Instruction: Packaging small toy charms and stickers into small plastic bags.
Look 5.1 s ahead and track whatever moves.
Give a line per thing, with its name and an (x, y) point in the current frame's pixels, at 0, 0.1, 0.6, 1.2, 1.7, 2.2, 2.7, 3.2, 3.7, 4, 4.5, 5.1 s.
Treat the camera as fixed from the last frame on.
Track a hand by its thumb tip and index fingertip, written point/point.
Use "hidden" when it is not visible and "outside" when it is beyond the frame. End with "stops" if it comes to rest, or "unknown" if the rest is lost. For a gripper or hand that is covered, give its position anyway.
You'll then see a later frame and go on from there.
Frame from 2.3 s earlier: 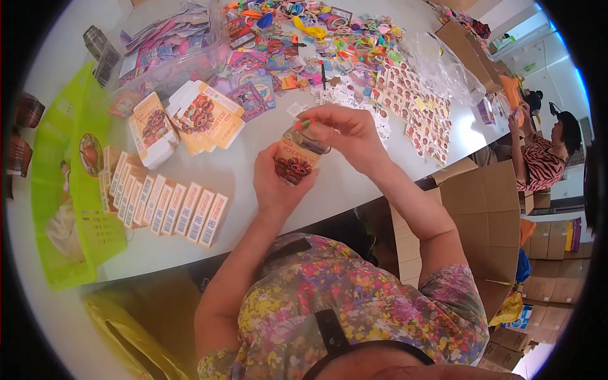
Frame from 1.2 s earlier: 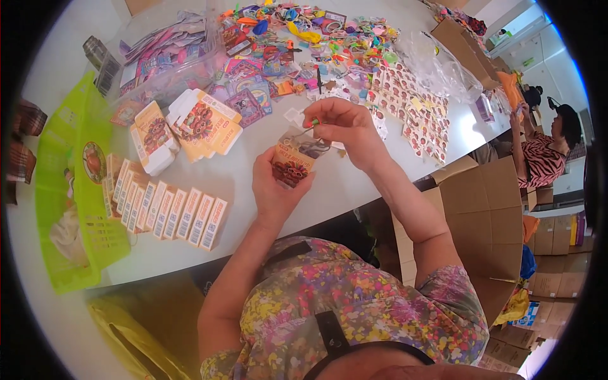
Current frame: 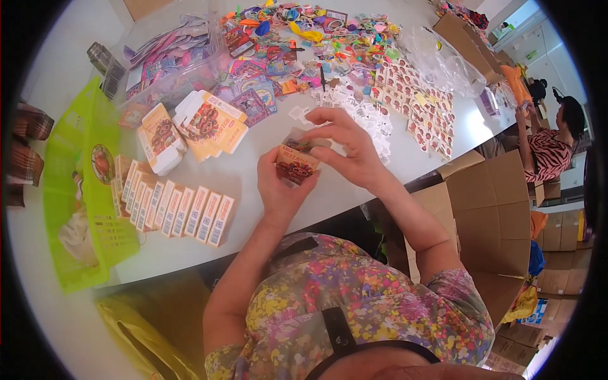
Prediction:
orange cartoon-printed box: (296, 163) (296, 164) (242, 140) (281, 178) (287, 176) (298, 193) (306, 231) (307, 233) (302, 227) (301, 225) (298, 228) (239, 208)
tiny clear packet with blue charm: hidden hidden (285, 185) (318, 147) hidden hidden hidden hidden hidden hidden hidden hidden
left hand: (315, 172)/(281, 147) (313, 173)/(280, 148) (281, 149)/(227, 127) (303, 185)/(265, 160) (308, 181)/(272, 157) (295, 204)/(272, 178) (291, 228)/(281, 210) (287, 215)/(282, 210) (282, 210)/(279, 209) (283, 211)/(279, 209) (287, 230)/(282, 223) (258, 232)/(261, 221)
right hand: (312, 158)/(307, 145) (316, 157)/(312, 143) (294, 177)/(292, 162) (312, 155)/(313, 153) (312, 155)/(312, 133) (313, 178)/(313, 156) (313, 208)/(308, 201) (312, 209)/(311, 206) (310, 207)/(305, 203) (311, 206)/(305, 203) (314, 225)/(309, 218) (253, 181)/(250, 160)

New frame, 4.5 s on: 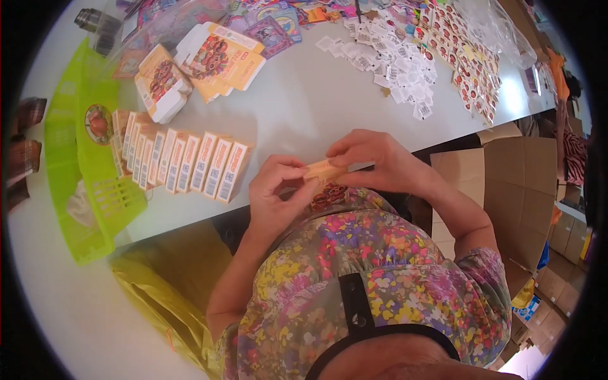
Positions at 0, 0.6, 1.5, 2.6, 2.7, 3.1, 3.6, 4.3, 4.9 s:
orange cartoon-printed box: (326, 182) (257, 156) (259, 156) (254, 164) stops
orange cartoon-printed box: (226, 58) (226, 58) (311, 90) (308, 148) (325, 153) (340, 166) (337, 167) (342, 199) (340, 202)
left hand: (313, 181)/(308, 173) (279, 182)/(282, 170) (286, 183)/(288, 168) (333, 173)/(309, 122) (357, 199)/(348, 131) (369, 195)/(359, 143) (328, 160)/(310, 132) (327, 170)/(325, 165) (316, 174)/(321, 175)
right hand: (344, 178)/(339, 169) (274, 122)/(270, 97) (344, 102)/(340, 95) (345, 135)/(348, 133) (357, 148)/(361, 146) (354, 165)/(348, 123) (349, 148)/(347, 124) (355, 165)/(351, 160) (353, 183)/(347, 176)

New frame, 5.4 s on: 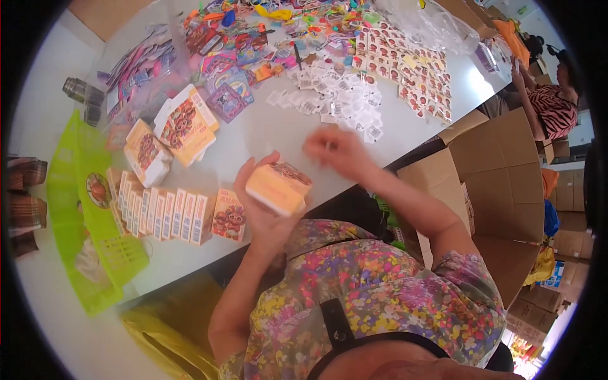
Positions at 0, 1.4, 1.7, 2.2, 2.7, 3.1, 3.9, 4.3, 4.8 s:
orange cartoon-printed box: (278, 187) (294, 157) (297, 161) (260, 157) (268, 163) (267, 158) (280, 162) (288, 161) (285, 164)
small white packet: hidden (296, 134) (301, 136) (244, 137) (257, 146) (260, 137) hidden hidden hidden
purple card packet: (226, 103) (226, 103) (226, 103) (226, 103) (231, 104) (246, 75) (288, 143) (297, 145) (295, 149)
left hand: (308, 199)/(257, 159) (307, 162)/(279, 135) (312, 167)/(282, 140) (289, 157)/(245, 140) (290, 166)/(249, 148) (291, 160)/(250, 143) (302, 168)/(267, 141) (308, 168)/(277, 140) (308, 171)/(276, 143)
right hand: (308, 148)/(306, 142) (319, 143)/(315, 138) (319, 146)/(308, 138) (259, 132)/(251, 133) (232, 104)/(220, 91) (253, 78)/(251, 72) (307, 136)/(303, 132) (371, 75)/(371, 67) (400, 62)/(403, 61)

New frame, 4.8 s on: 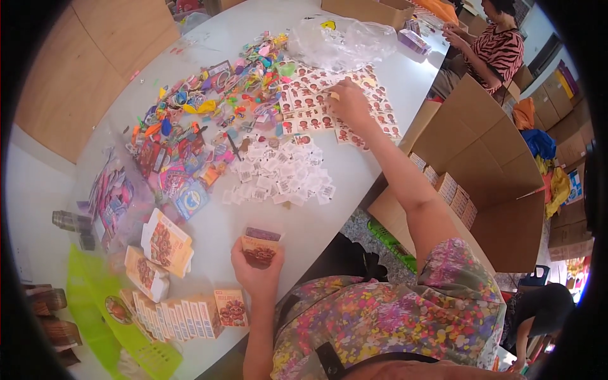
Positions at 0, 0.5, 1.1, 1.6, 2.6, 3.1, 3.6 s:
purple card packet: (263, 234) (264, 224) (248, 231) (264, 244) (259, 226) hidden hidden
yellow plastic toy: (199, 107) (199, 107) (199, 107) (199, 107) (257, 225) (251, 234) (247, 247)
small cartoon sticker: (334, 96) (343, 89) (247, 231) hidden hidden hidden hidden
right hand: (329, 101)/(332, 98) (346, 89)/(347, 86) (258, 222)/(252, 222) (207, 115)/(212, 110) (284, 208)/(281, 203) (278, 230)/(267, 229) (260, 253)/(242, 238)

